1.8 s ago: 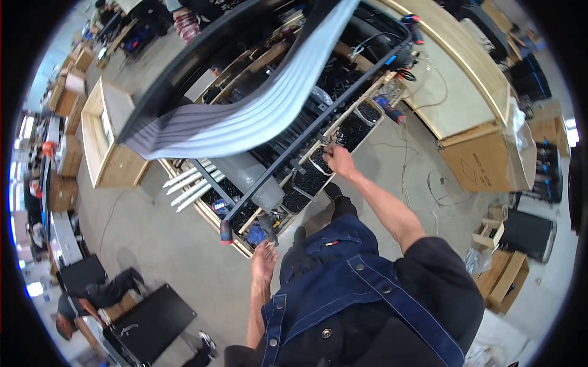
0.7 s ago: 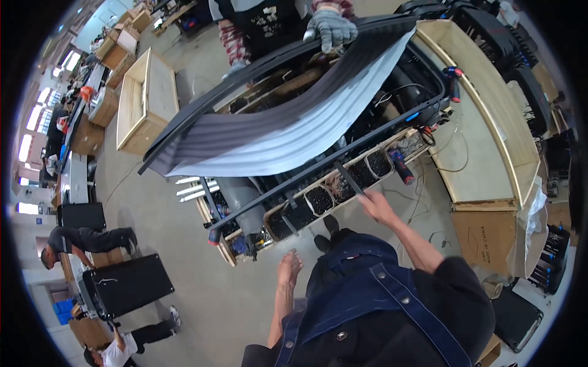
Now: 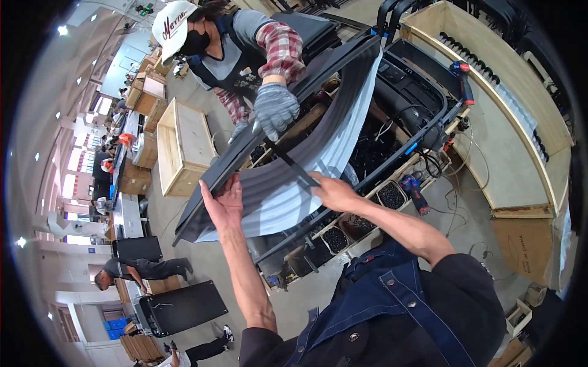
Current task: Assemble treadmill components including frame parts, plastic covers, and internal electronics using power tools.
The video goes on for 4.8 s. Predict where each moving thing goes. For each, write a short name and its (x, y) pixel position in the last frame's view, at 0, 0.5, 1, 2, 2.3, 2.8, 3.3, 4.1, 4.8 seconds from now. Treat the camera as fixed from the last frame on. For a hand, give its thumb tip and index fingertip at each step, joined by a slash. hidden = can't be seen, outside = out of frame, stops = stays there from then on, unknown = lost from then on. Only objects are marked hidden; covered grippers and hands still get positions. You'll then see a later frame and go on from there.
treadmill deck with black belt: (280, 142) (284, 145) (297, 156) (299, 165) (301, 170) (299, 171) (298, 176) (308, 170) (308, 170)
flat black strip: (291, 163) (287, 168) (311, 209) hidden hidden hidden hidden hidden hidden
black pneumatic screwdriver with hose: hidden hidden hidden hidden hidden hidden hidden (465, 108) (469, 139)
left hand: (203, 181)/(221, 172) (222, 188)/(229, 182) (264, 213)/(271, 211) (270, 235)/(280, 233) (273, 241)/(284, 240) (268, 257)/(284, 249) (273, 256)/(281, 243) (298, 224)/(311, 218) (307, 239)/(314, 244)
right hand: (316, 190)/(314, 176) (299, 188)/(297, 174) (301, 194)/(301, 198) (407, 107)/(410, 113) (413, 119)/(423, 130) (412, 130)/(418, 131) (430, 131)/(433, 128) (464, 133)/(464, 130) (464, 146)/(464, 145)

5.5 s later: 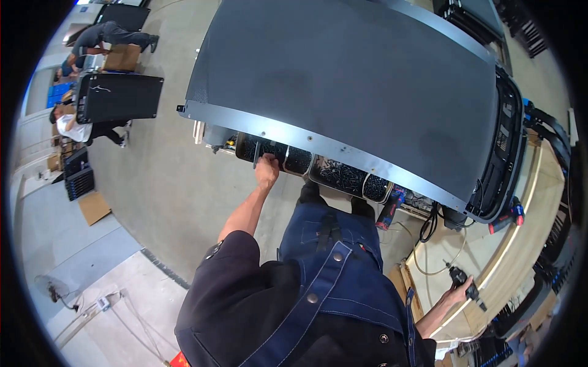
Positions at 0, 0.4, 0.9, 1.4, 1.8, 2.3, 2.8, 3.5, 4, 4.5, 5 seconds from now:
black pneumatic screwdriver with hose: (464, 283) (444, 328) (443, 276) (443, 262) (436, 248) (362, 191) (357, 172) (368, 197) (371, 205) (381, 206) (384, 195)
small black bolt: hidden hidden hidden hidden hidden hidden hidden (273, 156) (317, 186) (319, 196) (328, 184)
left hand: (277, 163)/(274, 159) (272, 158)/(272, 155) (276, 156)/(273, 154) (280, 157)/(277, 151) (272, 158)/(271, 153) (291, 165)/(307, 161) (326, 176)/(353, 189) (272, 155)/(274, 149) (300, 194)/(311, 188) (309, 202)/(321, 194) (321, 185)/(326, 181)
right hand: (471, 277)/(470, 276) (458, 333)/(461, 320) (446, 275)/(464, 254) (438, 262)/(465, 237) (429, 247)/(451, 221) (353, 184)/(368, 154) (342, 168)/(354, 151) (355, 192)/(372, 165) (389, 195)/(404, 161) (400, 194)/(412, 166) (401, 181)/(416, 158)

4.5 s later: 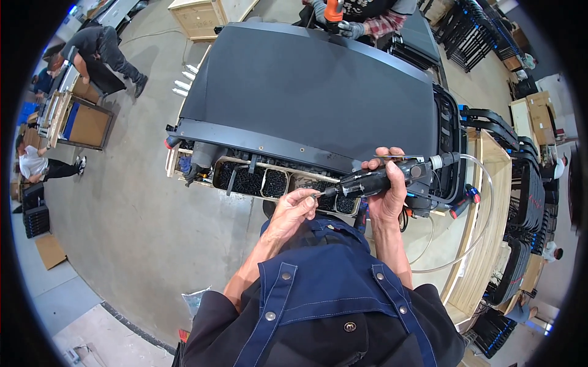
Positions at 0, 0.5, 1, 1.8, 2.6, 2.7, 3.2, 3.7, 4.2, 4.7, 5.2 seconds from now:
black pneumatic screwdriver with hose: (379, 179) (375, 176) (329, 127) (318, 138) (318, 138) (318, 138) (318, 138) (318, 138) (318, 138) (318, 130) (319, 136)
flat steel wrench: (231, 180) (231, 180) (231, 180) (231, 179) (248, 221) (252, 230) (293, 243) (300, 207) (279, 216) (295, 191) (299, 188)
small black bolt: (318, 195) (323, 185) (310, 151) hidden hidden hidden hidden hidden hidden hidden hidden
small nut: hidden hidden hidden hidden (277, 187) (275, 190) (301, 206) (311, 204) hidden hidden hidden
left hand: (312, 200)/(318, 194) (317, 187)/(320, 184) (304, 149)/(314, 156) (235, 177)/(230, 175) (249, 214)/(253, 205) (254, 216)/(259, 206) (297, 209)/(298, 206) (307, 205)/(302, 200) (300, 186)/(299, 188) (311, 153)/(312, 159) (309, 156)/(309, 157)
right hand: (391, 165)/(392, 148) (387, 160)/(391, 147) (306, 132)/(314, 110) (304, 182)/(309, 176) (280, 188)/(277, 186) (279, 191)/(276, 189) (308, 204)/(302, 199) (317, 201)/(310, 198) (319, 184)/(319, 180) (298, 150)/(309, 113) (301, 148)/(307, 130)

